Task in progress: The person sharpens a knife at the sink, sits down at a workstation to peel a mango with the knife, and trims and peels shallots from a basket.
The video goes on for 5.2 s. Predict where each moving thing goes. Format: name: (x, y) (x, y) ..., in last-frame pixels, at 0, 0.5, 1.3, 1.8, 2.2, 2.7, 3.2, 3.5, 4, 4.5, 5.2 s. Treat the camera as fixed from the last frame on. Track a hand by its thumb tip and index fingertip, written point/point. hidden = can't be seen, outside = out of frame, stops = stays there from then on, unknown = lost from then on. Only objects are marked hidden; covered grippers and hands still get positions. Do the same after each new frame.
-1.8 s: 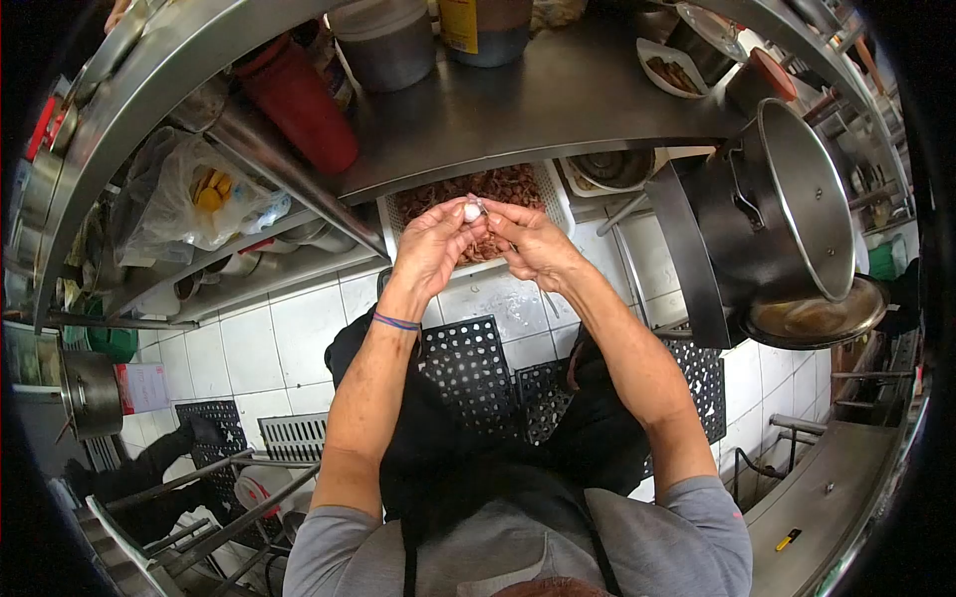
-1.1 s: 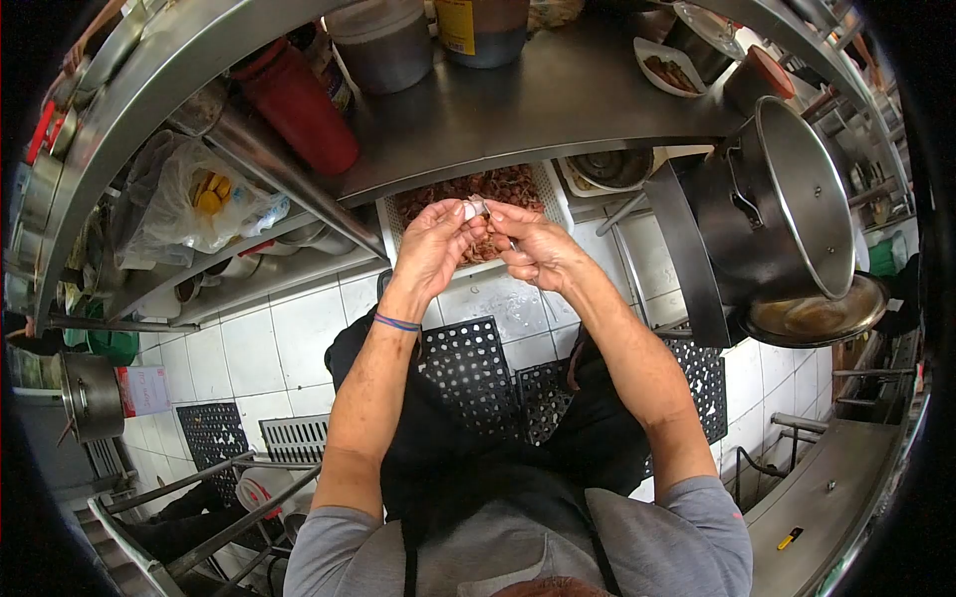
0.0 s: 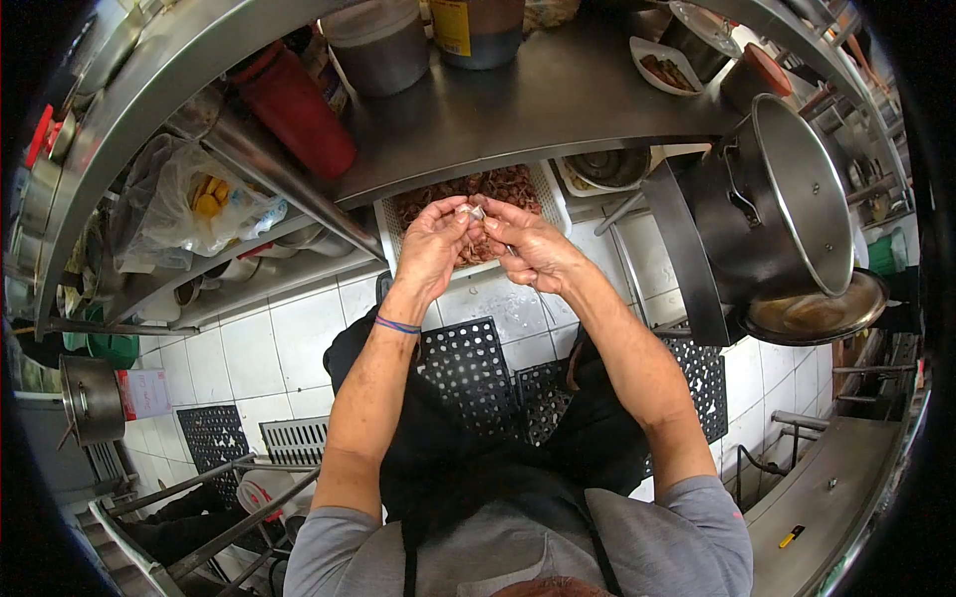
small pale shallot: (468, 213) (460, 215) (469, 214) (471, 220) (462, 217) (460, 213) (444, 215) (436, 214) hidden hidden hidden
small metal paring knife: (508, 246) (486, 256) (505, 247) (505, 247) (509, 243) (515, 239) (537, 251) (568, 258) (616, 269) (663, 271) (652, 259)
left hand: (463, 211)/(465, 201) (454, 208)/(456, 201) (461, 213)/(464, 205) (470, 218)/(471, 208) (457, 212)/(460, 204) (458, 216)/(460, 202) (430, 206)/(448, 198) (424, 206)/(438, 196) (492, 247)/(497, 244) (607, 174)/(604, 175) (441, 310)/(435, 286)
right hand: (491, 220)/(477, 204) (476, 242)/(470, 209) (489, 224)/(473, 209) (488, 223)/(473, 215) (497, 221)/(482, 210) (501, 217)/(486, 204) (502, 203)/(501, 190) (498, 211)/(511, 190) (562, 249)/(559, 235) (635, 250)/(629, 239) (613, 243)/(605, 235)

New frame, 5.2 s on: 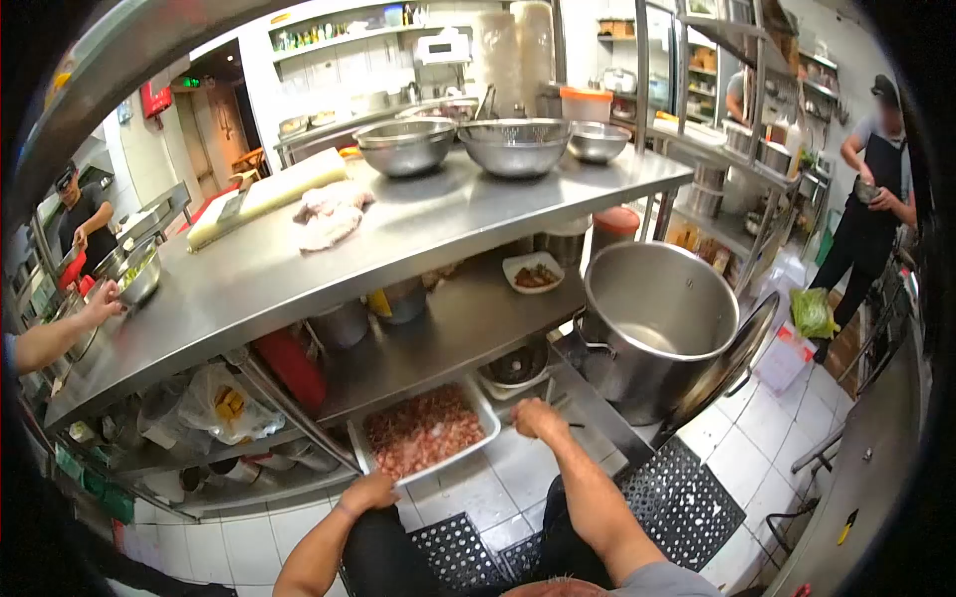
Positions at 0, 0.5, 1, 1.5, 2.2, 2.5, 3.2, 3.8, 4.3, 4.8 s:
small metal paring knife: (559, 421) (529, 418) (498, 415) (499, 411) (490, 415) (486, 428) (456, 434) (453, 441) hidden hidden
left hand: (402, 495)/(397, 480) (377, 525)/(371, 523) (397, 531)/(389, 519) (434, 532)/(425, 526) (415, 479)/(408, 470) (436, 478)/(430, 468) (450, 499)/(443, 494) (450, 484)/(443, 479) (430, 482)/(425, 476) (427, 485)/(421, 478)
right hand: (521, 421)/(516, 417) (510, 420)/(508, 413) (503, 416)/(506, 414) (503, 419)/(504, 411) (504, 422)/(501, 413) (509, 433)/(508, 435) (464, 426)/(465, 422) (469, 432)/(474, 427) (484, 262)/(477, 268) (464, 189)/(458, 188)

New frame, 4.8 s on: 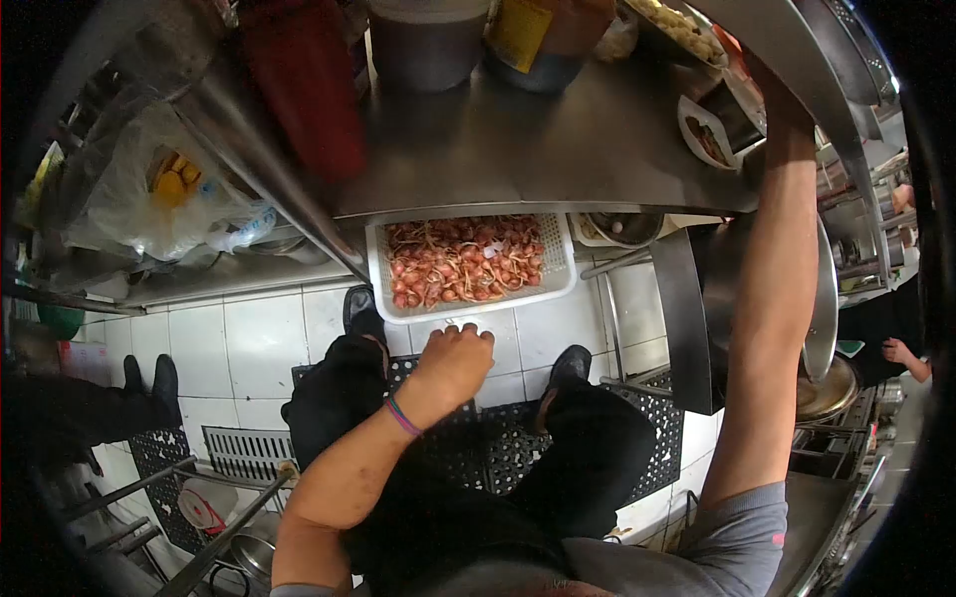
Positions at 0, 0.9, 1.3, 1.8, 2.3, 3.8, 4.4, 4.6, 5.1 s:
left hand: (487, 363)/(478, 346) (459, 349)/(453, 321) (352, 391)/(382, 396) (437, 340)/(450, 351) (442, 284)/(456, 294) (564, 398)/(564, 396) (530, 481)/(522, 469) (586, 516)/(573, 507) (802, 360)/(778, 324)
right hand: (769, 17)/(756, 6) (668, 363)/(668, 333) (661, 444)/(651, 439) (669, 454)/(659, 448) (673, 472)/(662, 467) (677, 493)/(677, 494) (631, 523)/(628, 522) (614, 532)/(611, 524) (707, 508)/(694, 499)

